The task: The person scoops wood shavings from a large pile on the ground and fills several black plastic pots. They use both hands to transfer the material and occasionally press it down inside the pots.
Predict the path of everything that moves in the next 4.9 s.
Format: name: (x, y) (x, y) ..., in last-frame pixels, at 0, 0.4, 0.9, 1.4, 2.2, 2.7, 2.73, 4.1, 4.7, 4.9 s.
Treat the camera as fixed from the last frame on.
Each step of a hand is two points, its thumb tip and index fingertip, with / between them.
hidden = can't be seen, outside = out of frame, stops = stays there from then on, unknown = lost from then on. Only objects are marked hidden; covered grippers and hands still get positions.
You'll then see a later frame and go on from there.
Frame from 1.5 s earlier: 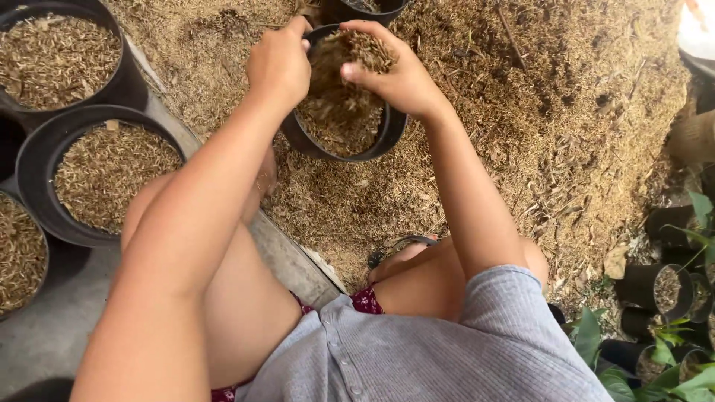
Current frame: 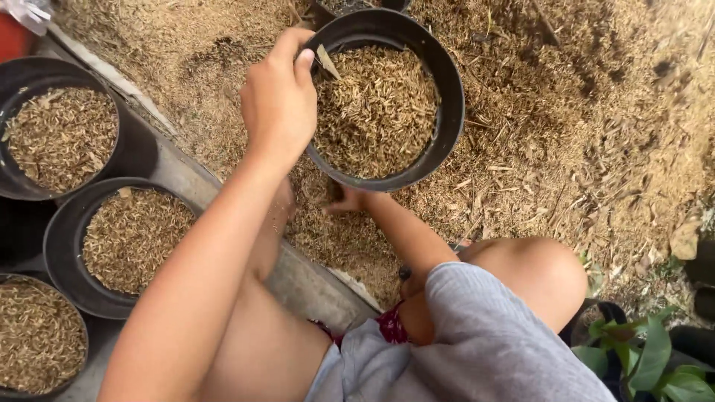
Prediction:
black plastic pot: (380, 100) (366, 96) (381, 96) (405, 126) (391, 157) (380, 164) (380, 163) (370, 163) stops
handful of wood shavings: hidden (344, 192) (497, 86) (469, 97) hidden hidden hidden hidden hidden hidden
left hand: (304, 50)/(317, 37) (287, 62)/(299, 49) (304, 51)/(316, 47) (354, 79)/(362, 69) (356, 140)/(353, 126) (341, 162)/(339, 142) (342, 162)/(339, 143) (383, 154)/(373, 132) (410, 176)/(411, 149) (414, 193)/(419, 170)
right hand: (323, 213)/(325, 162) (346, 197)/(351, 192) (485, 106)/(479, 67) (443, 135)/(456, 60) (406, 158)/(399, 143) (364, 185)/(365, 155) (360, 189)/(358, 158) (409, 159)/(416, 133) (423, 160)/(424, 135) (428, 155)/(426, 135)

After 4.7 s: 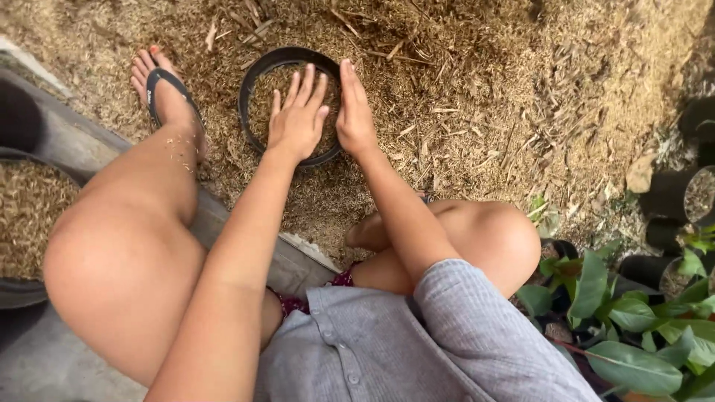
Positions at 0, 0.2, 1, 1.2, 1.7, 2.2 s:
left hand: (328, 113)/(328, 82) (336, 133)/(341, 106) (287, 134)/(293, 139) (281, 129)/(289, 125) (287, 145)/(290, 145) (265, 127)/(257, 128)
right hand: (346, 96)/(343, 64) (351, 90)/(348, 66) (331, 91)/(337, 57) (312, 134)/(307, 131) (313, 146)/(313, 142) (333, 127)/(333, 121)

